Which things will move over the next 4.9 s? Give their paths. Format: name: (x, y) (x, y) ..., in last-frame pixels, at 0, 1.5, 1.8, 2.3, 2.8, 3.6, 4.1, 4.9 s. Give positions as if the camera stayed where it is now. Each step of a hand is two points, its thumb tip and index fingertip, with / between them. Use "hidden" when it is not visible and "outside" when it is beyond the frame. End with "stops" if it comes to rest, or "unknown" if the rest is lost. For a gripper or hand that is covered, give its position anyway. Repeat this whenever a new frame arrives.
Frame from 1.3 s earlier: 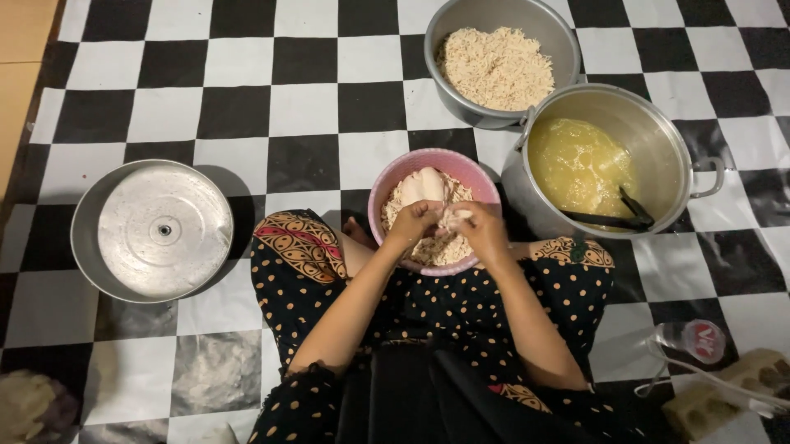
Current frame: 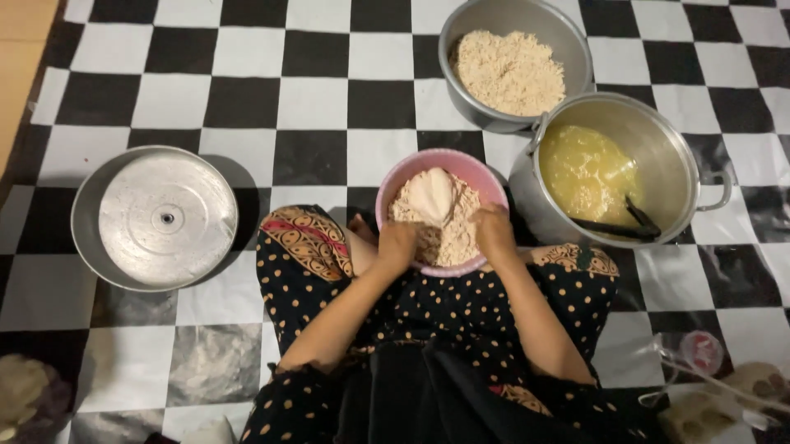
large cooked chicken breast: (433, 195) (433, 195) (430, 193) (433, 192) (455, 192) (459, 199) (443, 186) (443, 186)
small chunk of chicken meat: hidden hidden hidden hidden hidden (438, 183) (405, 188) (405, 188)
left hand: (408, 230)/(410, 235) (433, 249)/(433, 241) (415, 220)/(411, 208) (409, 206)/(404, 204) (443, 222)/(450, 191) (444, 193)/(437, 182) (447, 223)/(446, 217) (438, 221)/(440, 212)
right hand: (478, 224)/(467, 220) (472, 225)/(468, 214) (456, 200)/(461, 191) (444, 193)/(453, 184) (465, 182)/(479, 167) (479, 207)/(487, 178) (456, 217)/(454, 205) (448, 229)/(445, 217)

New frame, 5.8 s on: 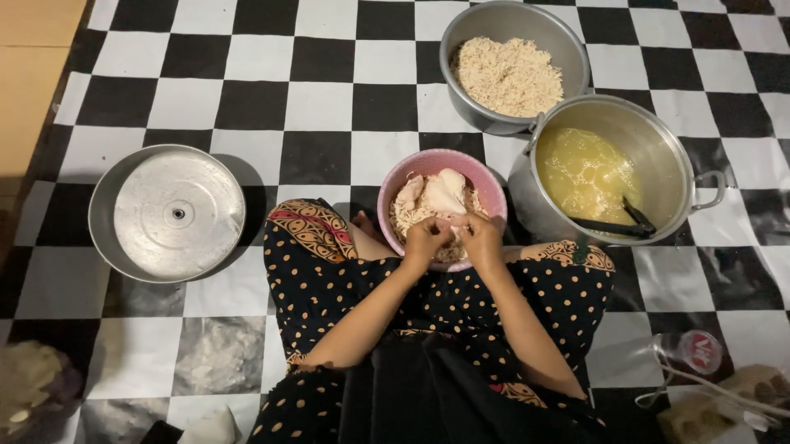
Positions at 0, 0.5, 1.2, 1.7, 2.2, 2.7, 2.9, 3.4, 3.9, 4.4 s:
left hand: (451, 235)/(449, 229) (448, 239)/(449, 228) (415, 195)/(413, 194) (451, 217)/(452, 205) (448, 220)/(449, 210) (451, 225)/(452, 217) (453, 224)/(455, 216) (453, 225)/(451, 218) (454, 236)/(452, 226) (415, 193)/(412, 193)
right hand: (458, 233)/(453, 224) (466, 232)/(461, 221) (476, 234)/(470, 227) (451, 228)/(456, 219) (461, 229)/(461, 220) (459, 228)/(459, 216) (467, 223)/(462, 216) (466, 227)/(458, 218) (464, 232)/(463, 223) (462, 236)/(461, 231)

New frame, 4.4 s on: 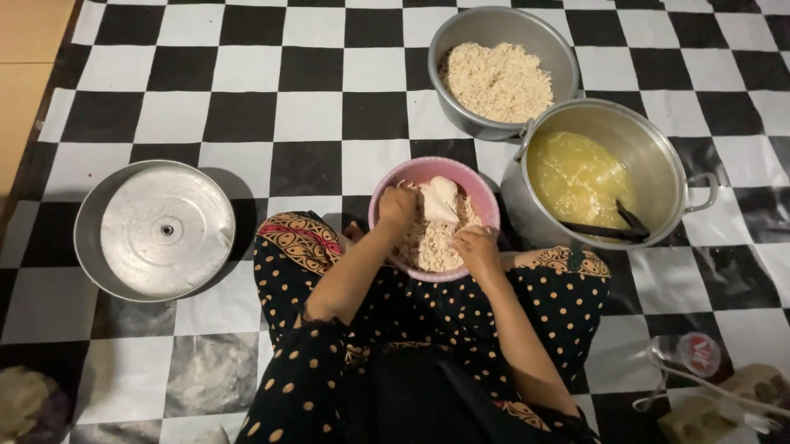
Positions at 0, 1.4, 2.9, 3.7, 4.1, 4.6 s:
left hand: (408, 200)/(405, 199) (449, 214)/(446, 201) (444, 219)/(439, 204) (444, 220)/(441, 204) (443, 221)/(442, 206) (444, 223)/(441, 211)
right hand: (455, 241)/(454, 236) (456, 209)/(457, 198) (456, 223)/(457, 206) stops

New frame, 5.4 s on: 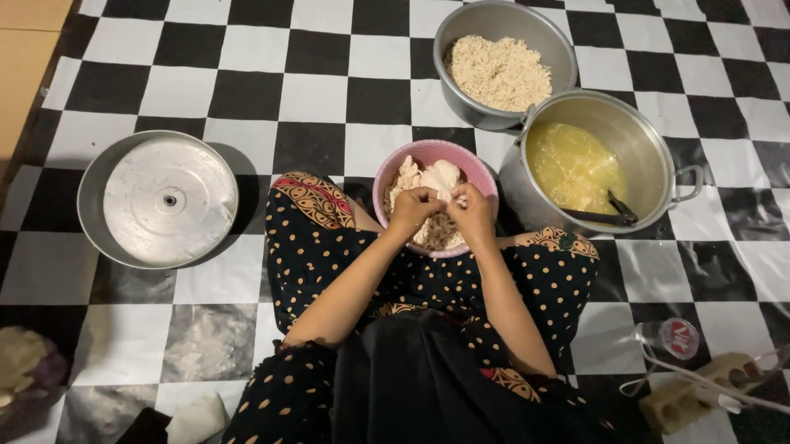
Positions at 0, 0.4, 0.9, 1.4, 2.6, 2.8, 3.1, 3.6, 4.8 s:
strip of chicken meat: (446, 197) (445, 199) (445, 199) (444, 203) (442, 198) (443, 201) (448, 199) (446, 195) (449, 219)
left hand: (440, 206)/(439, 199) (440, 205)/(440, 199) (439, 207)/(438, 206) (441, 209)/(436, 213) (439, 209)/(441, 194) (437, 205)/(438, 190) (444, 207)/(443, 196) (442, 205)/(443, 184) (440, 225)/(444, 215)
right hand: (450, 204)/(450, 194) (447, 204)/(447, 195) (452, 205)/(453, 194) (454, 209)/(454, 191) (448, 208)/(451, 197) (458, 207)/(456, 198) (462, 204)/(458, 193) (454, 204)/(451, 192) (459, 223)/(456, 214)

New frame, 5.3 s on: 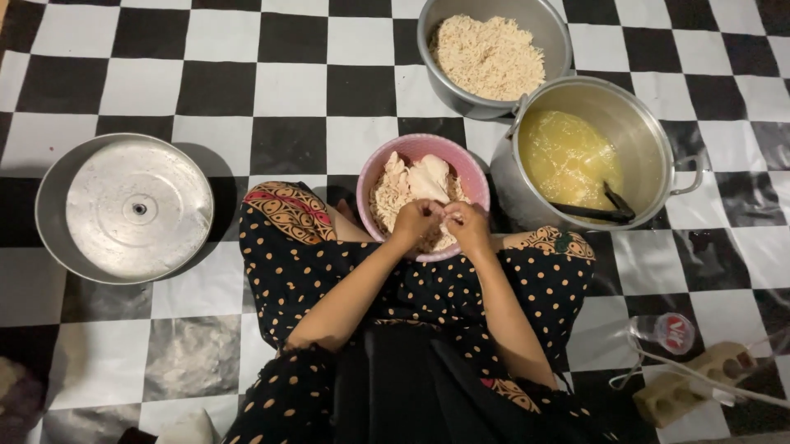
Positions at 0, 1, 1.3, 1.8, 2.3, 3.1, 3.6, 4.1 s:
left hand: (441, 220)/(442, 216) (414, 222)/(417, 217) (406, 180)/(400, 180) (406, 178)/(400, 175) (426, 202)/(424, 193) stops
right hand: (448, 223)/(446, 210) (454, 214)/(452, 204) (445, 218)/(440, 211) (444, 219)/(436, 213) (446, 205)/(444, 191) (440, 201)/(440, 191) (448, 199)/(444, 186) (435, 199)/(435, 189)

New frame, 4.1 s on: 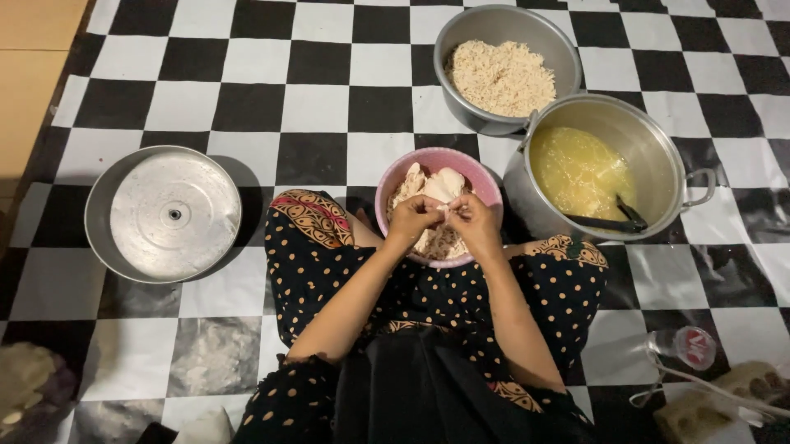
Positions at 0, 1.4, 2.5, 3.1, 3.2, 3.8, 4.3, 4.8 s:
strip of chicken meat: (444, 207) (447, 212) (448, 202) (443, 223) (443, 223) (443, 232) (441, 219) hidden
left hand: (439, 218)/(437, 209) (444, 218)/(443, 213) (450, 217)/(448, 197) (433, 229)/(436, 222) (435, 230)/(440, 217) (436, 242)/(435, 238) (435, 227)/(436, 219) (430, 245)/(428, 239)
right hand: (448, 218)/(447, 208) (456, 219)/(454, 211) (462, 220)/(458, 211) (447, 234)/(443, 225) (442, 235)/(441, 223) (457, 239)/(450, 226) (448, 228)/(445, 218) (461, 244)/(460, 240)

